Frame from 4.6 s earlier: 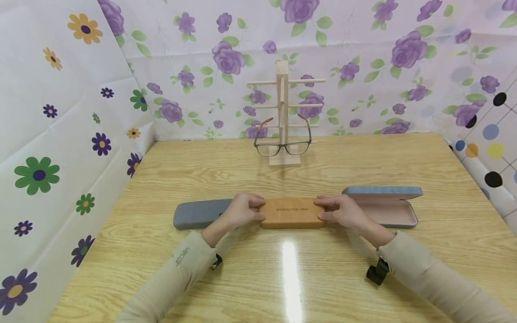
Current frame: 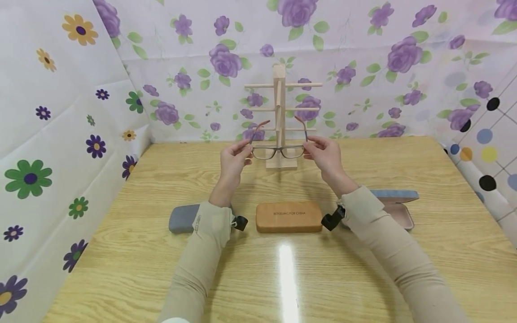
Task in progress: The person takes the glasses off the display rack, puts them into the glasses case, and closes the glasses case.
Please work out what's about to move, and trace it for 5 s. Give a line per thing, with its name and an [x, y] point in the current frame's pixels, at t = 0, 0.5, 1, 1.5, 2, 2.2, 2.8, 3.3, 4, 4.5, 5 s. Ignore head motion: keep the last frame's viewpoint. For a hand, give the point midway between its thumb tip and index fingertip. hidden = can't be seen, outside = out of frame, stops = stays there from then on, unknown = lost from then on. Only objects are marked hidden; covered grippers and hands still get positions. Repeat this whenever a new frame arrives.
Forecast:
dark-framed glasses with orange temples: [278, 149] [279, 150] [278, 152] [278, 154] [278, 157] [278, 157] [281, 163] [281, 167] [283, 175] [283, 183] [284, 188]
left hand: [249, 144] [249, 144] [247, 145] [247, 147] [245, 149] [245, 149] [246, 152] [246, 156] [246, 162] [248, 166] [249, 170]
right hand: [301, 140] [302, 141] [303, 142] [304, 143] [305, 145] [305, 145] [308, 149] [310, 153] [313, 159] [314, 165] [314, 171]

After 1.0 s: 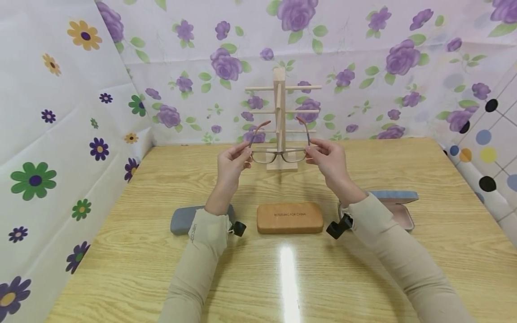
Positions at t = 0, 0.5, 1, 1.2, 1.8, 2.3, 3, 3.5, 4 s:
dark-framed glasses with orange temples: [279, 153] [278, 155] [279, 158] [279, 159] [281, 164] [282, 168] [283, 177] [283, 184] [284, 189]
left hand: [248, 147] [247, 149] [246, 150] [246, 151] [246, 154] [247, 157] [247, 163] [249, 167] [250, 171]
right hand: [303, 143] [304, 145] [305, 147] [305, 147] [308, 151] [310, 155] [313, 161] [313, 166] [314, 172]

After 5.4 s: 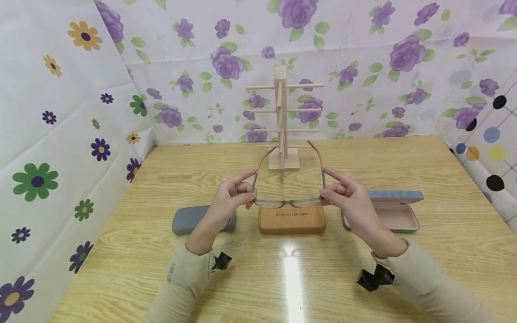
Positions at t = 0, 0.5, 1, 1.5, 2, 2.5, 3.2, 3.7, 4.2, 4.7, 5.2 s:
right hand: [318, 177] [317, 179] [315, 180] [312, 183] [309, 186] [308, 186] [305, 188] [302, 194] stops

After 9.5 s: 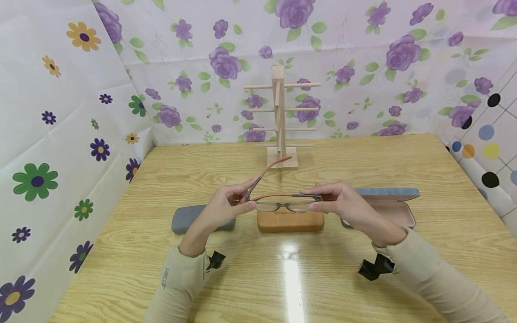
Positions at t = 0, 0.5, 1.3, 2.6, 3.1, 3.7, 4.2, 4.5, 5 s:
dark-framed glasses with orange temples: [283, 205] [283, 204] [284, 205] [285, 206] [285, 207] [289, 204] [292, 204] [297, 205] [308, 204]
left hand: [255, 190] [256, 190] [258, 194] [261, 201] [262, 203] [265, 201] [268, 201] [269, 202] [277, 202]
right hand: [301, 197] [301, 198] [301, 197] [305, 191] [305, 196] [309, 194] [314, 194] [318, 195] [329, 195]

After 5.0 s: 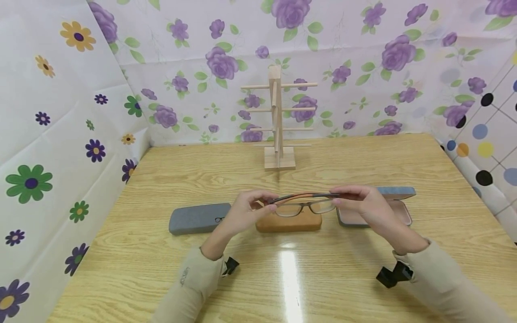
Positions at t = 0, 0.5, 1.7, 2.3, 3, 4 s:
dark-framed glasses with orange temples: [305, 204] [318, 204] [348, 205] [360, 206] [370, 206] [376, 212]
left hand: [275, 202] [287, 203] [314, 203] [326, 203] [336, 203] [340, 208]
right hand: [326, 195] [339, 195] [366, 197] [379, 198] [391, 200] [394, 207]

